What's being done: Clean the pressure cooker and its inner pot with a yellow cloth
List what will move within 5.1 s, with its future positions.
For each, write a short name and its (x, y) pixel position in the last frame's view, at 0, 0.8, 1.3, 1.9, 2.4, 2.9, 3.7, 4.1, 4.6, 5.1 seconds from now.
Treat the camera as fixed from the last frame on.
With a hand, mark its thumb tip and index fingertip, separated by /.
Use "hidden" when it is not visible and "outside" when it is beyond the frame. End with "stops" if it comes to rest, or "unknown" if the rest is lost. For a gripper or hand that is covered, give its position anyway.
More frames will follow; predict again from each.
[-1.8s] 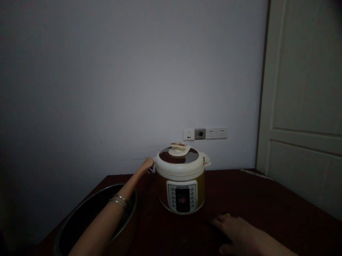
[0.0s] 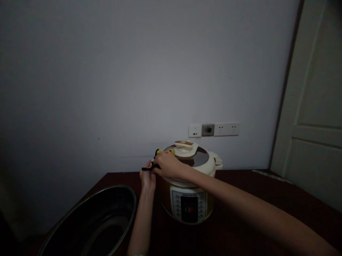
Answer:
yellow and black cloth: (159, 158) (197, 179) (202, 150) (204, 144) (212, 158) (178, 180) (169, 142) (169, 160) (218, 203) hidden
right hand: (155, 168)/(155, 167) (196, 195)/(188, 184) (203, 148)/(200, 150) (205, 145)/(202, 150) (215, 163)/(210, 160) (183, 191)/(180, 189) (161, 147)/(160, 146) (168, 169)/(168, 167) (233, 221)/(219, 207) unknown

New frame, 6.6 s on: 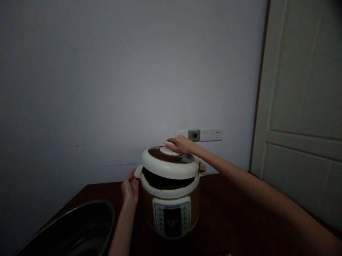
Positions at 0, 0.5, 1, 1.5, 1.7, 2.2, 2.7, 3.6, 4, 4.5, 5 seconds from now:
white and brown pressure cooker lid: (170, 159) (172, 154) (176, 150) (183, 143) (186, 140) (195, 136) (206, 134) (223, 135) (224, 136) stops
right hand: (166, 146)/(168, 145) (171, 140)/(171, 139) (177, 135)/(176, 132) (187, 129)/(187, 127) (192, 127)/(191, 125) (202, 125)/(200, 123) (213, 127)/(210, 127) (230, 136)/(226, 134) (231, 136)/(229, 136) stops

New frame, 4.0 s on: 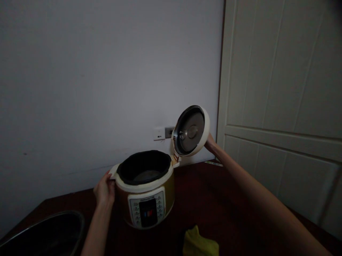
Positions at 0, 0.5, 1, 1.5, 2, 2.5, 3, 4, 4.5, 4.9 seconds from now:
left hand: (113, 175)/(110, 171) (113, 175)/(110, 171) (113, 174)/(110, 170) (113, 174)/(111, 170) (113, 175)/(111, 171) (113, 174)/(111, 171) (107, 177)/(95, 172) (33, 208)/(40, 188) outside outside
right hand: (197, 131)/(196, 131) (198, 132)/(196, 131) (198, 133)/(197, 133) (199, 133)/(197, 133) (199, 133)/(197, 134) (206, 134)/(202, 135) (214, 173)/(210, 168) outside outside/(187, 253) outside/(187, 253)

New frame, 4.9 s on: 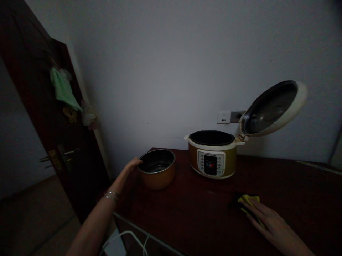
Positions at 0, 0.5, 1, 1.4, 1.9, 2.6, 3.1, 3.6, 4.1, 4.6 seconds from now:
yellow and black cloth: (246, 203) (246, 203) (246, 203) (246, 203) (246, 203) (271, 209) (271, 208) (292, 174) (211, 196) (201, 202)
orange inner pot with dark interior: (157, 169) (156, 167) (161, 171) (187, 192) (209, 200) (214, 203) (215, 205) (217, 208) (220, 212) (224, 220)
left hand: (142, 163)/(143, 164) (143, 165)/(144, 163) (147, 163)/(149, 163) (176, 167)/(177, 168) (195, 172)/(194, 173) (199, 175)/(199, 175) (199, 178)/(200, 177) (203, 165)/(195, 170) (210, 165)/(207, 171) (211, 166)/(210, 172)
right hand: (248, 219)/(241, 203) (249, 216)/(240, 201) (250, 214)/(241, 200) (260, 214)/(251, 200) (262, 213)/(252, 200) (260, 214)/(259, 197) (268, 217)/(262, 202) (289, 178)/(285, 175) (217, 209)/(217, 200) (210, 215)/(203, 218)

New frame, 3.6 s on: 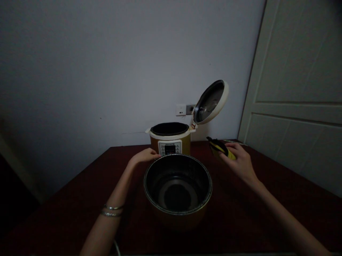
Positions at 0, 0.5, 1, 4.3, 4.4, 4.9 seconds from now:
yellow and black cloth: (222, 149) (169, 182) (161, 188) (170, 185) (174, 186) (190, 204)
left hand: (163, 156)/(156, 163) (170, 155)/(168, 161) (170, 155)/(170, 162) stops
right hand: (220, 152)/(218, 151) (175, 195)/(176, 186) (170, 202)/(164, 207) (177, 195)/(168, 193) (184, 195)/(172, 190) (187, 209)/(184, 220)

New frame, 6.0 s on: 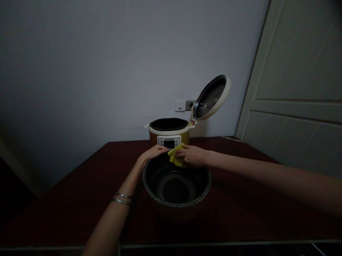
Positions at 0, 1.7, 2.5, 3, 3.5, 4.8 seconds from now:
yellow and black cloth: (177, 156) (175, 156) (168, 197) (157, 181) hidden (168, 162)
left hand: (169, 151)/(170, 154) (169, 151)/(168, 155) (170, 151)/(169, 155) (168, 149)/(169, 147) unknown
right hand: (186, 166)/(185, 165) (179, 168)/(182, 166) (148, 185)/(163, 204) (166, 169)/(165, 171) (200, 178)/(198, 161) (205, 179)/(201, 164)

